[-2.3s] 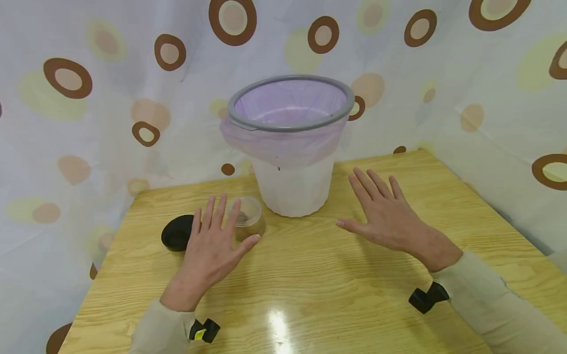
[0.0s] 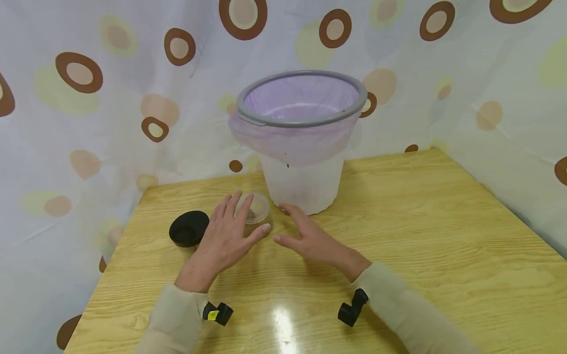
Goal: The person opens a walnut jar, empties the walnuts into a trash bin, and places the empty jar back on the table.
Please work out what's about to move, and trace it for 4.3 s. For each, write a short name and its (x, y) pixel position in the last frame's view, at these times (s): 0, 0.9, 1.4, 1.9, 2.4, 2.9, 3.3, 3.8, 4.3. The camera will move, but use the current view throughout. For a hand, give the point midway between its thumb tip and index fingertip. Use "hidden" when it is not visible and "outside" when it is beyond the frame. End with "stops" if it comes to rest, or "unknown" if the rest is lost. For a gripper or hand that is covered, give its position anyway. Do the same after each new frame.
clear plastic jar: (258, 218) (258, 218) (258, 218) (264, 215) (268, 215) (279, 218) (288, 223) (297, 227) (303, 231)
clear round jar lid: (256, 207) (256, 207) (256, 207) (260, 204) (264, 207) (272, 209) (276, 213) (282, 219) (288, 222)
brown walnuts: (252, 214) hidden hidden hidden hidden hidden (288, 230) (299, 232) hidden
right hand: (283, 217) (274, 215) (263, 214) (263, 212) (267, 214) (276, 219) (280, 223) (297, 224) (306, 223)

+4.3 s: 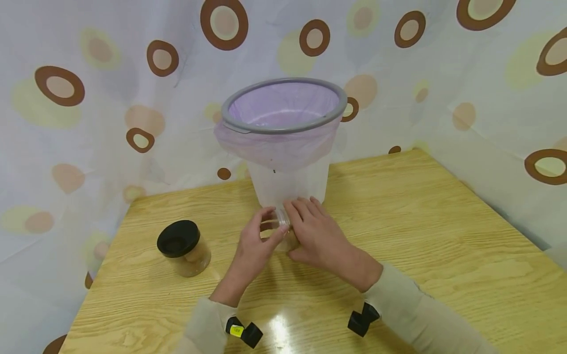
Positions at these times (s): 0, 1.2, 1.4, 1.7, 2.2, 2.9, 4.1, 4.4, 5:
clear plastic jar: (289, 233) (299, 238) (299, 238) (299, 237) (300, 235) (301, 237) (306, 238) stops
clear round jar lid: (276, 226) (289, 231) (289, 231) (291, 229) (291, 229) (292, 231) (296, 237) stops
left hand: (289, 214) (299, 220) (299, 219) (301, 218) (304, 218) (304, 219) (306, 235) stops
right hand: (293, 226) (302, 232) (302, 232) (303, 232) (303, 231) (301, 232) (306, 235) stops

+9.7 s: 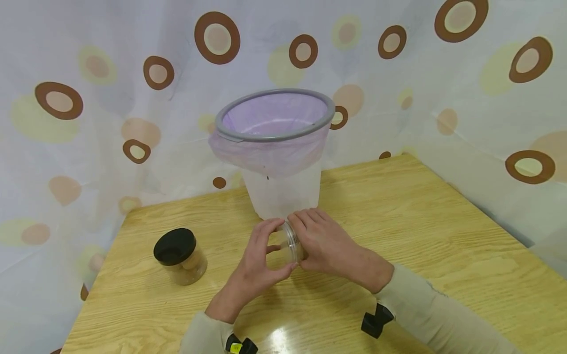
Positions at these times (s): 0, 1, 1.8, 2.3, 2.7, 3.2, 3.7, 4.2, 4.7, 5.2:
clear plastic jar: (298, 243) (298, 243) (299, 242) (300, 237) (307, 232) (314, 223) (320, 207) (316, 192) (312, 180) (309, 162)
clear round jar lid: (288, 243) (288, 241) (287, 242) (279, 244) (262, 248) (259, 259) (257, 265) (253, 265) stops
brown walnuts: (299, 252) (300, 253) (300, 251) (302, 244) (309, 237) (316, 229) (322, 213) (318, 199) (314, 186) (310, 172)
left hand: (296, 240) (294, 235) (294, 240) (288, 239) (279, 240) (272, 251) (270, 257) (267, 255) (256, 214) (236, 161)
right hand: (299, 238) (301, 239) (301, 237) (307, 234) (313, 227) (320, 220) (327, 203) (323, 191) (319, 181) (315, 166)

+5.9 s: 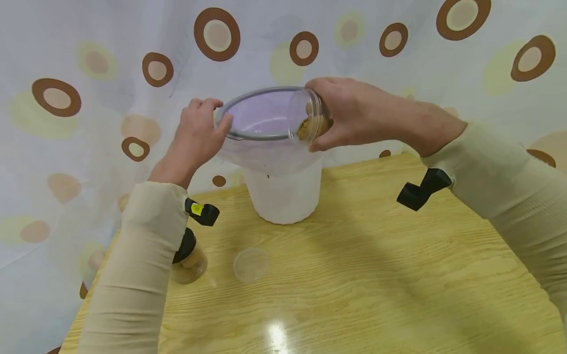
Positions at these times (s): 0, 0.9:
clear plastic jar: (309, 118) (299, 91)
brown walnuts: (311, 128) (302, 100)
left hand: (235, 113) (255, 108)
right hand: (313, 126) (308, 100)

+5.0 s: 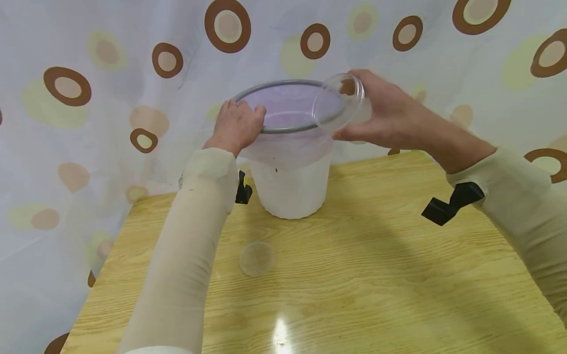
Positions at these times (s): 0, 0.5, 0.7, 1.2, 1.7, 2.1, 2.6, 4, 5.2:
clear plastic jar: (342, 104) (339, 136) (339, 149) (346, 172) (343, 190) (339, 203) (335, 214) (340, 226) (338, 227)
left hand: (262, 117) (261, 117) (261, 117) (261, 117) (261, 117) (260, 116) (260, 115) (261, 115) (243, 104)
right hand: (340, 112) (337, 143) (337, 154) (342, 174) (340, 191) (336, 203) (333, 212) (340, 222) (337, 193)

